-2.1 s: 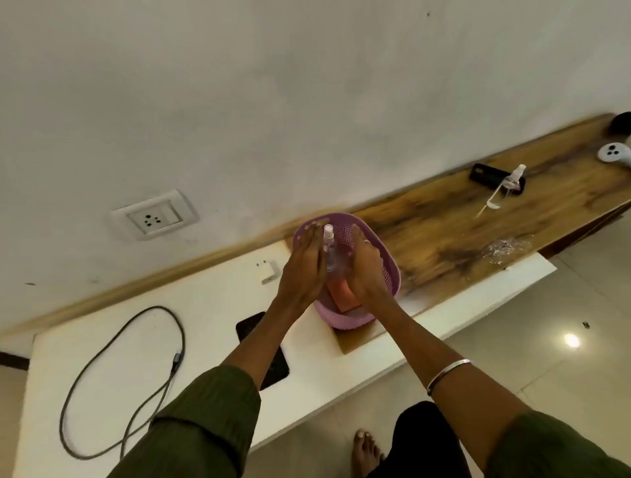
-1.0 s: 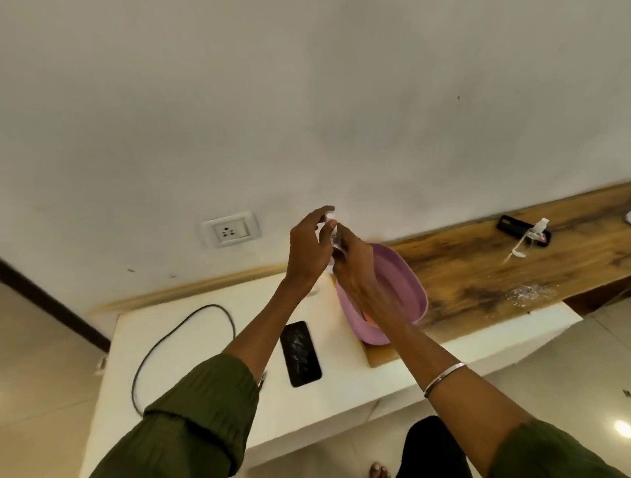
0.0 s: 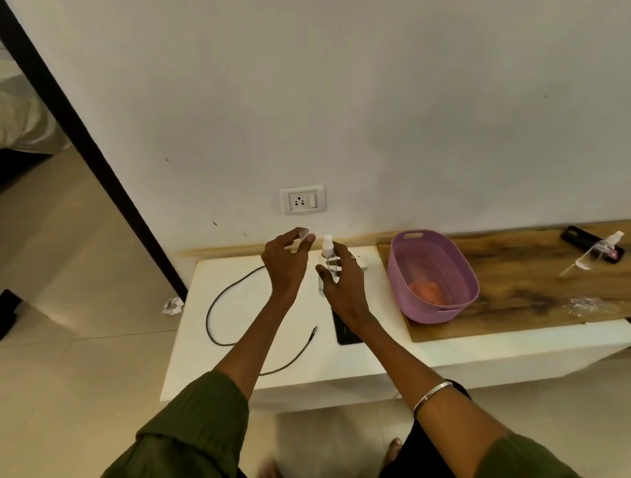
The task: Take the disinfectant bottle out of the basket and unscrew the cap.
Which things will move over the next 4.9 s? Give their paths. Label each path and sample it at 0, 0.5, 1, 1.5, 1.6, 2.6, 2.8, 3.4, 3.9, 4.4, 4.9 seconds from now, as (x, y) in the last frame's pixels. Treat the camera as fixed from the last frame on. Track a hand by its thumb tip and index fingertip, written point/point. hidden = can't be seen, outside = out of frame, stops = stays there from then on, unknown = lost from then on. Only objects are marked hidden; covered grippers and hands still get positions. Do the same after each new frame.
clear spray bottle: (328, 266) (358, 294) (362, 306) (371, 304) (369, 308) (397, 315) (400, 324) (397, 316) (348, 301) (335, 301) (335, 312)
small clear bottle cap: (303, 234) (307, 294) (310, 301) hidden hidden hidden hidden (311, 304) (331, 276) (325, 274) (326, 279)
left hand: (311, 240)/(308, 237) (312, 295)/(311, 292) (313, 307)/(310, 296) (348, 347)/(326, 299) (351, 350)/(328, 294) (351, 346)/(337, 290) (351, 345)/(337, 290) (312, 306)/(315, 298) (334, 278)/(333, 271) (326, 276)/(325, 270) (325, 279)/(330, 275)
right hand: (319, 267)/(332, 246) (353, 286)/(365, 259) (358, 292)/(369, 269) (359, 297)/(365, 278) (356, 305)/(361, 283) (385, 313)/(391, 291) (390, 323)/(394, 302) (383, 310)/(397, 297) (338, 299)/(346, 281) (323, 301)/(329, 282) (328, 294)/(325, 290)

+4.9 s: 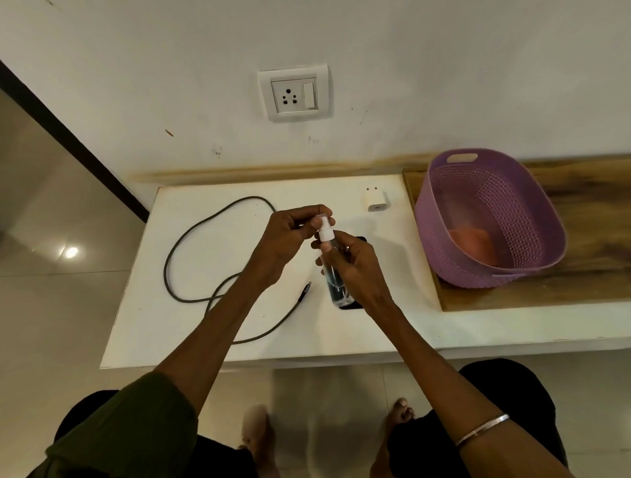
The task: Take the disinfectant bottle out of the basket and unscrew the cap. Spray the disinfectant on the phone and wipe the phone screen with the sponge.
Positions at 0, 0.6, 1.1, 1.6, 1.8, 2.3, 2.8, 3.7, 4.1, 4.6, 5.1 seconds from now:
clear spray bottle: (334, 268) (343, 252) (348, 253) (353, 254) (388, 211) (481, 166) (457, 190) stops
small clear bottle cap: (323, 219) (332, 213) (338, 210) (349, 204) (417, 151) (517, 119) (478, 155) stops
orange sponge cloth: (472, 245) (472, 245) (472, 245) (472, 245) (472, 245) (472, 245) (472, 245) (486, 180) (353, 227) (341, 246) (343, 248)
left hand: (321, 219)/(329, 213) (339, 210)/(331, 207) (337, 206)/(338, 204) (342, 198)/(357, 195) (333, 208)/(344, 199) (345, 275)/(326, 229) (350, 308)/(332, 234) (350, 314)/(333, 227) (351, 310)/(323, 220) (351, 308)/(320, 220) (349, 309)/(331, 227)
right hand: (324, 242)/(319, 237) (327, 240)/(332, 230) (335, 234)/(337, 223) (348, 229)/(345, 221) (396, 182)/(396, 174) (478, 147)/(494, 140) (453, 180)/(469, 161) (489, 175)/(494, 176) (365, 244)/(358, 216) (333, 261)/(342, 251) (336, 268)/(343, 246)

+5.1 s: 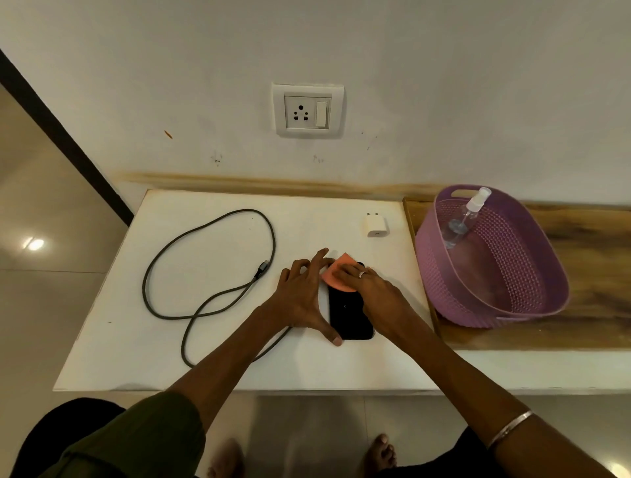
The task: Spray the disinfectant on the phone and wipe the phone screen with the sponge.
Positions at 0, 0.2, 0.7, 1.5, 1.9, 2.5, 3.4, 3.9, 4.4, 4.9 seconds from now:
orange sponge cloth: (341, 273) (356, 269) (343, 284) (359, 287) (341, 303) (348, 301) (344, 312) (369, 305) (353, 324) (350, 328)
right hand: (332, 294)/(341, 271) (341, 291)/(350, 273) (332, 307)/(340, 276) (353, 303)/(359, 276) (344, 321)/(326, 293) (349, 329)/(345, 287) (347, 340)/(335, 303) (376, 333)/(374, 293) (371, 353)/(353, 311) (352, 363)/(341, 318)

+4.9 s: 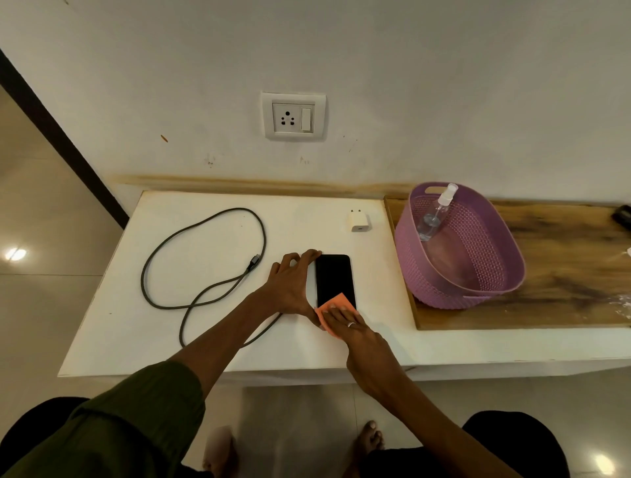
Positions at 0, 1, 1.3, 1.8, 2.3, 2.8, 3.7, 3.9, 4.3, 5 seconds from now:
orange sponge cloth: (336, 313) (353, 280) (349, 259) (326, 262) (328, 274) (328, 305) (334, 312) (336, 320) (356, 320) (347, 264)
left hand: (326, 327)/(319, 253) (327, 326)/(318, 253) (328, 326)/(317, 254) (327, 324)/(310, 243) (327, 328)/(321, 251) stops
right hand: (338, 347)/(328, 305) (362, 303)/(341, 270) (346, 280)/(348, 255) (315, 277)/(327, 261) (314, 312)/(316, 271) (332, 326)/(320, 306) (348, 331)/(340, 311) (358, 342)/(335, 322) (373, 344)/(353, 318) (347, 281)/(351, 267)

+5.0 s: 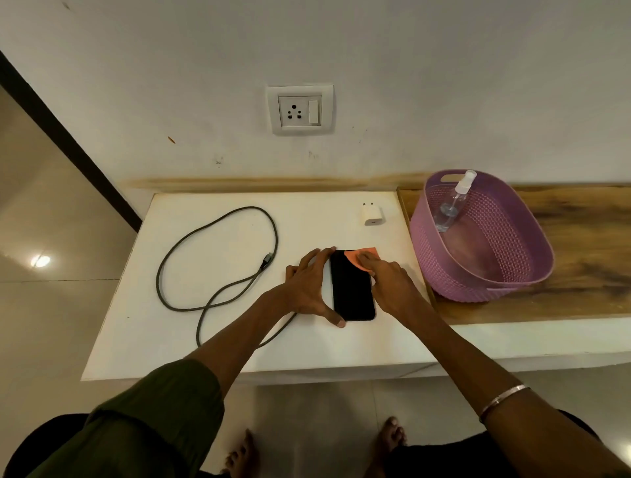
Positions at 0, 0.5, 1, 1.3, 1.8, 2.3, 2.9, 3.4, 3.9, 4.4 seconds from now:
orange sponge cloth: (362, 259) (343, 258) (363, 258) (344, 272) (368, 275) (347, 298) (351, 307) (359, 321) (366, 300) (358, 252)
right hand: (363, 277)/(366, 262) (346, 282)/(337, 255) (355, 282)/(359, 256) (350, 298)/(331, 265) (376, 305)/(368, 264) (367, 323)/(342, 289) (358, 341)/(346, 299) (371, 354)/(352, 312) (370, 325)/(368, 292) (357, 269)/(356, 250)

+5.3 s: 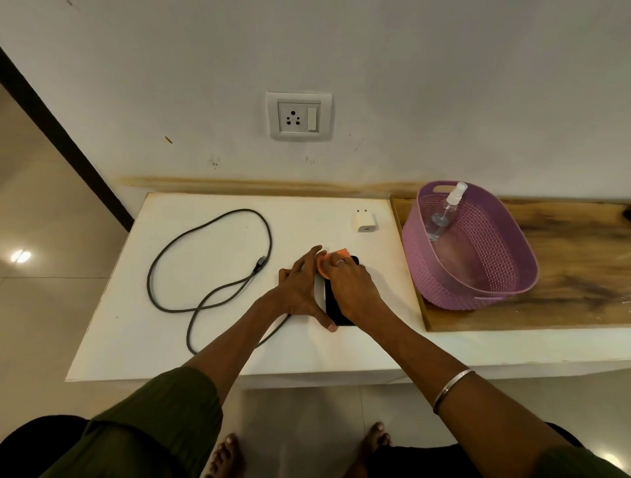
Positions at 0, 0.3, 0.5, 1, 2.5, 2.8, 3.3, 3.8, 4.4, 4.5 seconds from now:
orange sponge cloth: (334, 261) (334, 291) (337, 304) (348, 319) (341, 266) (350, 274) (355, 298) (360, 327) (355, 259) (351, 257)
right hand: (336, 277)/(329, 263) (330, 324)/(324, 292) (333, 337)/(329, 305) (362, 347)/(352, 313) (335, 290)/(341, 263) (349, 305)/(339, 270) (361, 325)/(354, 286) (365, 358)/(360, 312) (348, 279)/(354, 261) (356, 277)/(354, 252)

